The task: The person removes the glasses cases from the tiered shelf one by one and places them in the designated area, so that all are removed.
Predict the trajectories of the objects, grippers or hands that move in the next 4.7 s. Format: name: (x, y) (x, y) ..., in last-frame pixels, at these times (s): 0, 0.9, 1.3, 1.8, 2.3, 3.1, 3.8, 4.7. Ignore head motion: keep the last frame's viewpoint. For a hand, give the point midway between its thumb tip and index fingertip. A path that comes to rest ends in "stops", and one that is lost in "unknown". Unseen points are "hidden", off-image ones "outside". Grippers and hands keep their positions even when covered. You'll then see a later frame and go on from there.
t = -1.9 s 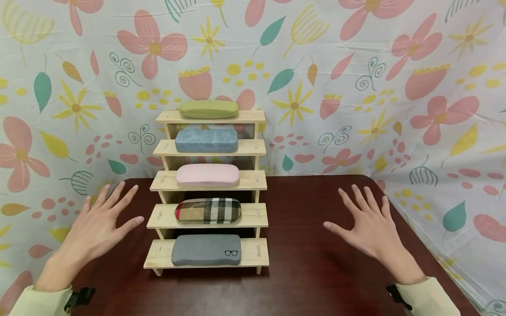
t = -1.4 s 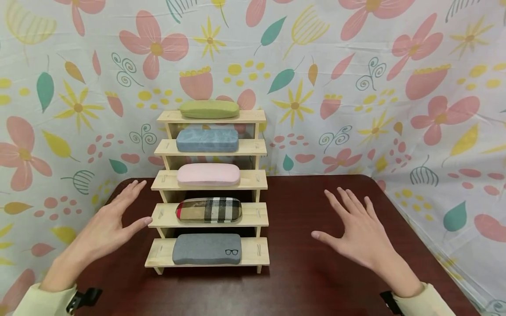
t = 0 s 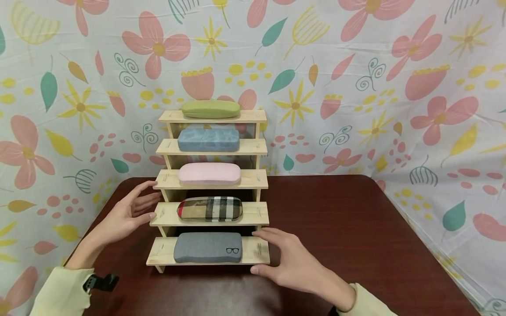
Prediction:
gray glasses case with glasses logo: (208, 248) (208, 248) (208, 248) (208, 247) (211, 249) (211, 249) (214, 253) (245, 245)
right hand: (260, 250) (240, 246) (234, 246) (232, 247) (234, 248) (232, 248) (233, 251) (266, 243)

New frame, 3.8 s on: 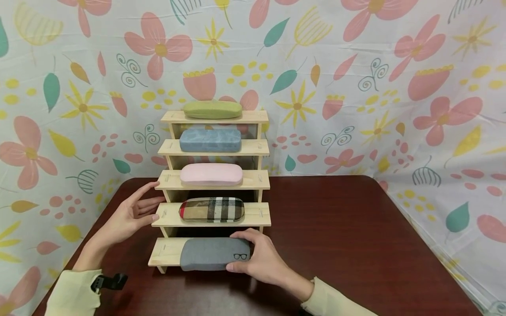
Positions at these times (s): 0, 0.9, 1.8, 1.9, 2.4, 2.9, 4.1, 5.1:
gray glasses case with glasses logo: (216, 254) (247, 246) (303, 199) (308, 196) (325, 188) (325, 186) (313, 193) (309, 197)
right hand: (235, 252) (268, 244) (324, 198) (330, 195) (345, 186) (345, 184) (330, 190) (326, 195)

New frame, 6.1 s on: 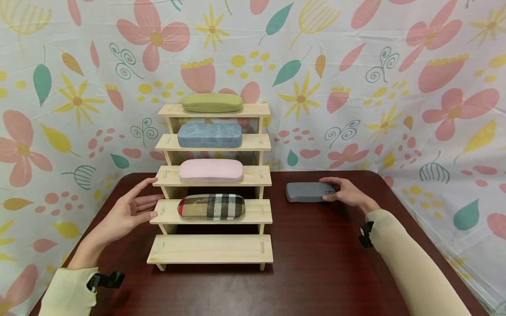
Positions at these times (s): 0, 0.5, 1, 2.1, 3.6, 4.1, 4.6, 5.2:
right hand: (329, 189) (329, 186) (328, 185) (329, 185) (332, 208) (323, 214) (307, 215) (282, 217)

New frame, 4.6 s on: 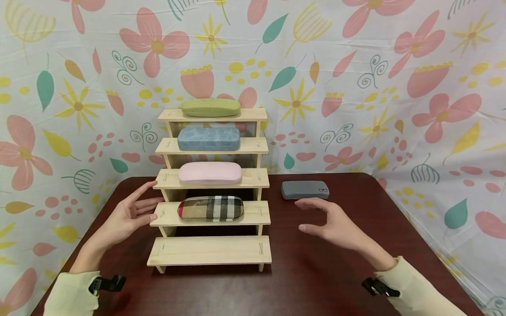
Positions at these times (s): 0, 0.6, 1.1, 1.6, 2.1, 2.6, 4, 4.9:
right hand: (304, 215) (279, 217) (258, 214) (245, 210) (236, 208) (233, 209) stops

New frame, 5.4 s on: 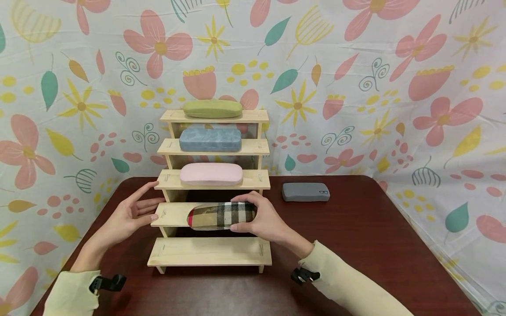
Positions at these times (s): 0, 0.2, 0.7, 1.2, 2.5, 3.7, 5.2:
plaid glasses case: (221, 216) (224, 217) (230, 215) (237, 214) (288, 210) (328, 206) (314, 211)
right hand: (238, 215) (240, 216) (247, 214) (254, 212) (305, 208) (345, 204) (330, 208)

